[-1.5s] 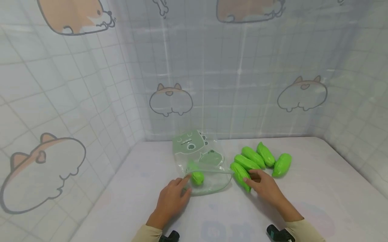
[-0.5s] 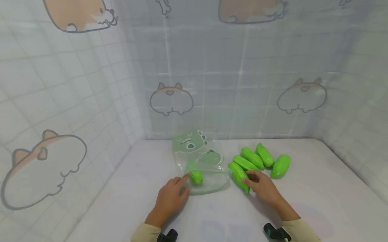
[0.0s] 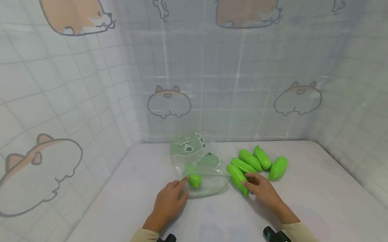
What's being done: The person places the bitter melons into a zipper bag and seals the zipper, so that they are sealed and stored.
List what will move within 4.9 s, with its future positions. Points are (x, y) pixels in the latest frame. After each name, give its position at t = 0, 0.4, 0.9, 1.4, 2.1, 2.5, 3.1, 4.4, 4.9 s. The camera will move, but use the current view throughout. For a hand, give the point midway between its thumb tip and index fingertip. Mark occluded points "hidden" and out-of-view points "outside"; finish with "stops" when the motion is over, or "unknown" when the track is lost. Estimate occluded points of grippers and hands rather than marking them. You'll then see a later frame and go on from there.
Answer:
green bitter melon: (238, 179) (239, 178) (241, 176) (242, 175) (242, 174) (242, 175) (242, 172) (233, 168) (231, 169)
right hand: (239, 179) (241, 179) (243, 177) (245, 176) (246, 174) (244, 175) (245, 174) (235, 172) (233, 172)

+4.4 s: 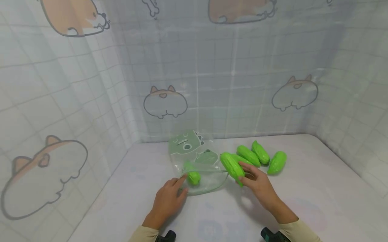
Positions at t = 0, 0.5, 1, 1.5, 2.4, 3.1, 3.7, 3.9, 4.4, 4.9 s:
green bitter melon: (232, 167) (230, 169) (228, 173) (225, 180) (221, 186) (219, 186) (216, 182) (214, 182) (211, 181) (208, 182)
right hand: (234, 172) (232, 171) (230, 176) (227, 181) (223, 188) (220, 190) (217, 186) (214, 186) (210, 187) (208, 188)

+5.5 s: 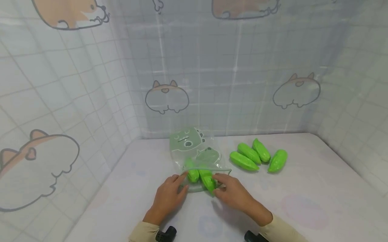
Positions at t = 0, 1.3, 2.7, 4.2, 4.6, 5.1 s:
green bitter melon: (207, 179) (206, 175) (203, 168) stops
right hand: (207, 185) (204, 196) (198, 190) (219, 178) (236, 169) (254, 163)

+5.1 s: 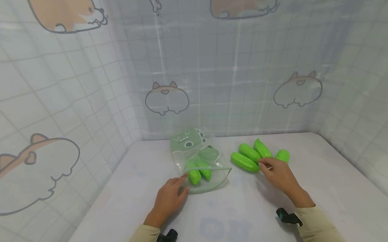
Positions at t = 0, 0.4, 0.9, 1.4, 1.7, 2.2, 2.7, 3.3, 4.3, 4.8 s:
right hand: (256, 164) (272, 159) (282, 159) (280, 161) (279, 161) (277, 161) (277, 162) (278, 163) (284, 161) (282, 160)

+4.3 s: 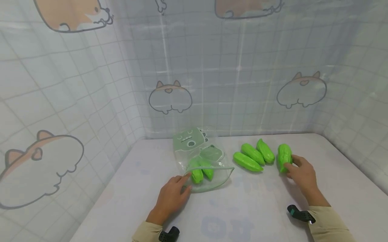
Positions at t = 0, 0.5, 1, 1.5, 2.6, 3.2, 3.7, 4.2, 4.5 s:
green bitter melon: (284, 157) (283, 155) (280, 154) (278, 154) (269, 154) (262, 157) (257, 158) (253, 159) (249, 161)
right hand: (287, 161) (285, 160) (284, 157) (282, 156) (272, 156) (265, 159) (260, 160) (255, 161) (252, 163)

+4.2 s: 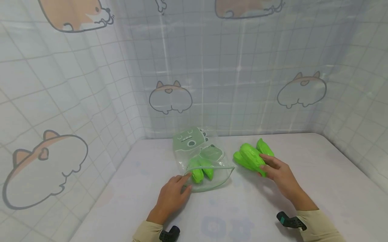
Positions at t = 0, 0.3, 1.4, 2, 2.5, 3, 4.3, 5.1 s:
green bitter melon: (253, 159) (249, 161) (245, 163) (240, 165) (235, 168) (232, 173) (220, 186) (214, 187)
right hand: (256, 161) (252, 162) (248, 165) (243, 168) (239, 171) (235, 176) (220, 189) (214, 190)

